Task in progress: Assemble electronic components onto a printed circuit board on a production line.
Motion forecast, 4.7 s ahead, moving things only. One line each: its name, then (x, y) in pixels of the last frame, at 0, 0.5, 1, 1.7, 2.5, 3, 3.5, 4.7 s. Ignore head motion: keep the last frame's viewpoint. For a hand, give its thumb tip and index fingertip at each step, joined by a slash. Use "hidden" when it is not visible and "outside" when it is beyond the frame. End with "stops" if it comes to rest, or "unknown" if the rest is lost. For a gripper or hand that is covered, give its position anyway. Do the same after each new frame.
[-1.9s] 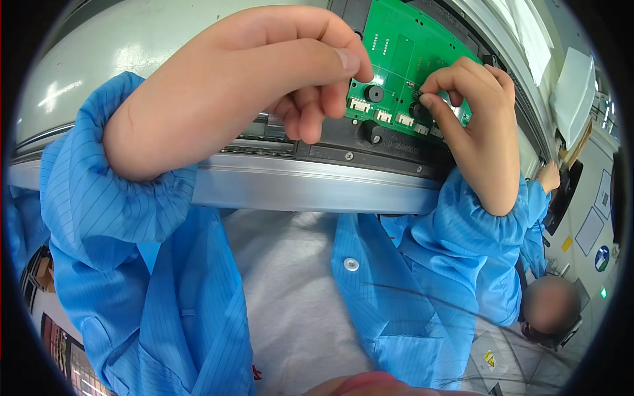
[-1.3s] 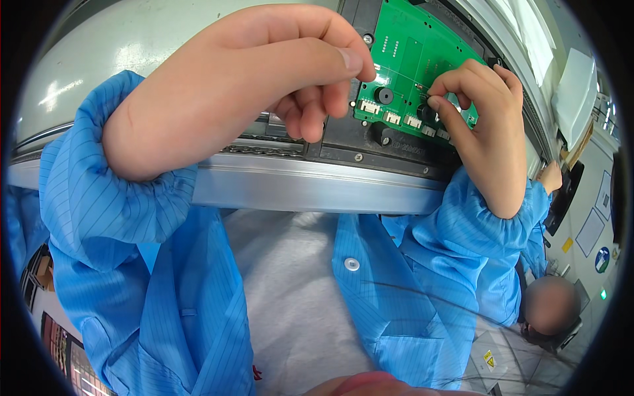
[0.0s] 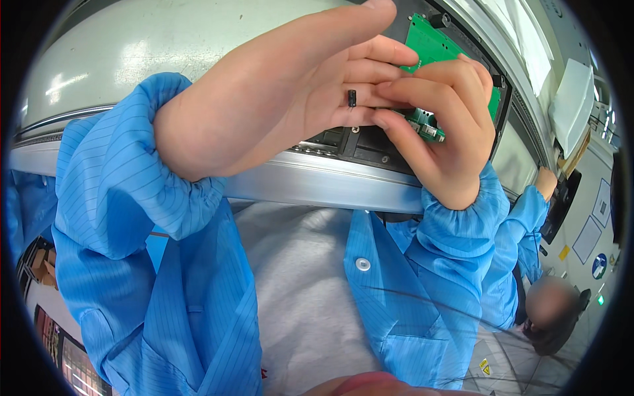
small black capacitor: (369, 86) (383, 99) (399, 72) (415, 75) (414, 94) (428, 101) (432, 107) (440, 108)
small black capacitor: (352, 98) (352, 89) (346, 69) (322, 53) hidden hidden hidden hidden
left hand: outside/(421, 61) outside/(412, 52) outside/(418, 15) outside/(412, 34) (381, 85)/(393, 89) (362, 65)/(380, 75) (361, 65)/(378, 75) (366, 51)/(378, 67)
right hand: (382, 119)/(383, 99) (394, 114)/(405, 96) (394, 104)/(400, 90) (401, 88)/(410, 73) (428, 106)/(437, 93) (443, 112)/(444, 112) (447, 117)/(447, 114) (454, 112)/(458, 115)

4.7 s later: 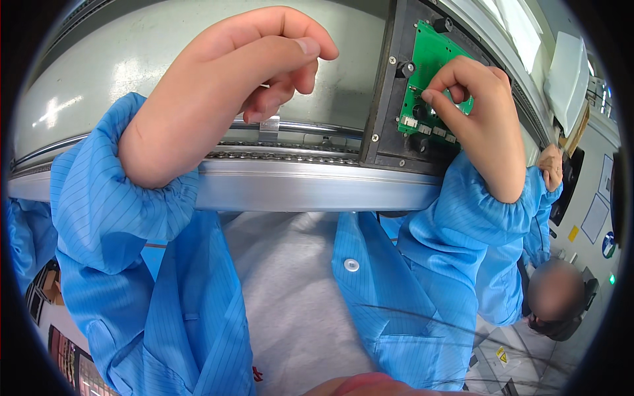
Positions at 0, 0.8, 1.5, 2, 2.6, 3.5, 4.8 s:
small black capacitor: hidden (240, 45) (236, 11) hidden hidden hidden hidden
left hand: (313, 43)/(335, 58) outside/(308, 8) outside outside outside unknown
right hand: (437, 97)/(442, 100) (432, 80)/(451, 84) (457, 128)/(466, 135) unknown

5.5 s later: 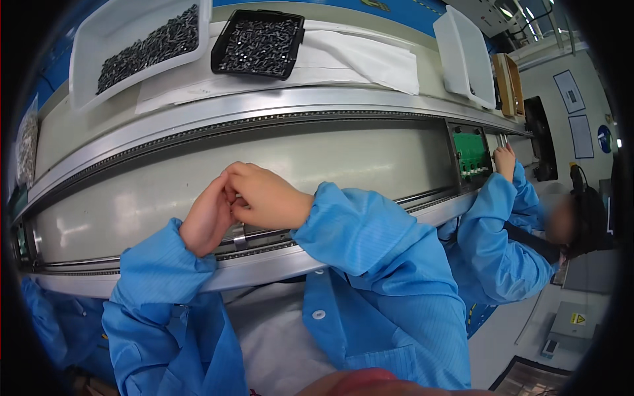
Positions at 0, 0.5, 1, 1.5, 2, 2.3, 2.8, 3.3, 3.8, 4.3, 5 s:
green circuit board on black carrier: hidden hidden hidden hidden hidden hidden hidden hidden hidden (36, 254) (88, 248)
left hand: (227, 176)/(249, 180) (225, 175)/(241, 179) (223, 172)/(240, 179) (220, 175)/(236, 178) (224, 175)/(234, 176) (228, 178)/(236, 178) (223, 178)/(231, 177) (222, 181)/(232, 179) (220, 173)/(231, 172) (73, 240)/(59, 237) (144, 242)/(141, 240)
right hand: (240, 209)/(237, 202) (236, 182)/(239, 180) (237, 174)/(243, 178) (231, 175)/(238, 176) (234, 174)/(242, 174) (237, 174)/(245, 177) (233, 173)/(233, 168) (230, 176)/(231, 170) (231, 173)/(231, 166) (235, 182)/(233, 178) (259, 141)/(256, 134)

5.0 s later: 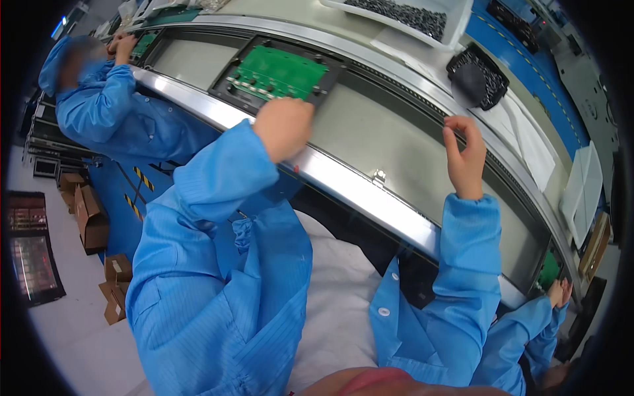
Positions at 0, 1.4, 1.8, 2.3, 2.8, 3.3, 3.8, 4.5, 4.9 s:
green circuit board on black carrier: (277, 75) (337, 116) stops
small black capacitor: hidden (433, 85) (419, 89) (370, 117) (359, 124) (363, 124) (390, 148) (395, 152) (397, 151)
left hand: (301, 124)/(298, 121) (428, 16)/(429, 23) (372, 8)/(363, 17) (355, 100)/(361, 113) (356, 116)/(359, 124) (355, 112)/(361, 127) (341, 75)/(361, 96) (344, 80)/(373, 105) (340, 82)/(372, 111)
right hand: (449, 131)/(450, 125) (435, 90)/(432, 85) (420, 95)/(419, 88) (370, 123)/(374, 109) (368, 137)/(365, 122) (371, 133)/(370, 121) (402, 154)/(398, 147) (407, 157)/(405, 153) (409, 160)/(405, 158)

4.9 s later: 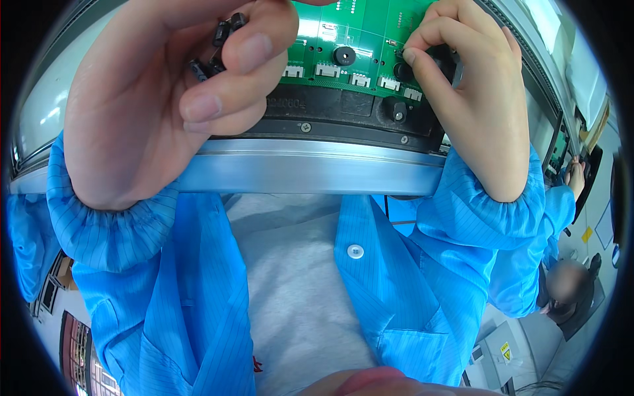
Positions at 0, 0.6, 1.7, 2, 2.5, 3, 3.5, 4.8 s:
handful of small black capacitors: (218, 48) (219, 42) (277, 82) (292, 72) (318, 56) (279, 51) (242, 65) (245, 69)
small black capacitor: hidden hidden (352, 70) (357, 77) (367, 66) (401, 52) (398, 54) (404, 53)
left hand: outside/(373, 16) outside/(375, 18) outside/(370, 28) (331, 83)/(361, 82) (334, 71)/(358, 71) (318, 71)/(349, 65) outside outside/(345, 2)
right hand: (424, 65)/(421, 66) (427, 62)/(424, 62) (381, 69)/(370, 56) (372, 90)/(364, 70) (386, 83)/(382, 61) (416, 74)/(414, 57) (407, 55)/(409, 52) (426, 59)/(426, 53)

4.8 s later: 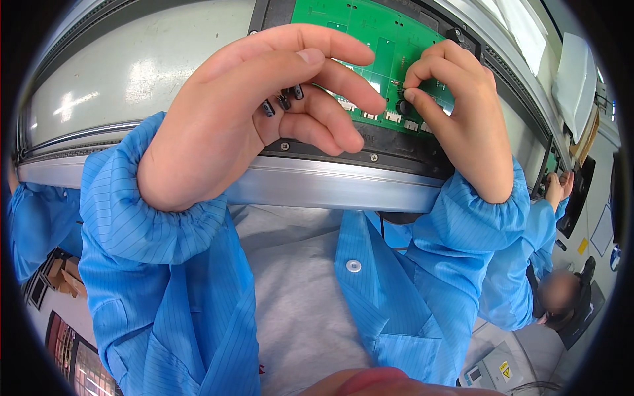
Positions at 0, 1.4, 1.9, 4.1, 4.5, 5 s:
handful of small black capacitors: (283, 100) (321, 125) (300, 99) hidden (297, 127) (302, 122)
small black capacitor: (404, 90) hidden hidden hidden (448, 107) (448, 107)
small black capacitor: hidden (348, 100) (371, 107) (405, 93) (417, 96) (417, 96)
left hand: (309, 45)/(363, 51) (336, 46)/(382, 80) (352, 103)/(361, 103) (348, 82)/(373, 92) (351, 78)/(374, 90) (354, 73)/(376, 86)
right hand: (422, 95)/(423, 90) (369, 110)/(366, 97) (386, 119)/(389, 101) (422, 94)/(424, 89) (456, 97)/(459, 96) (475, 119)/(475, 116)

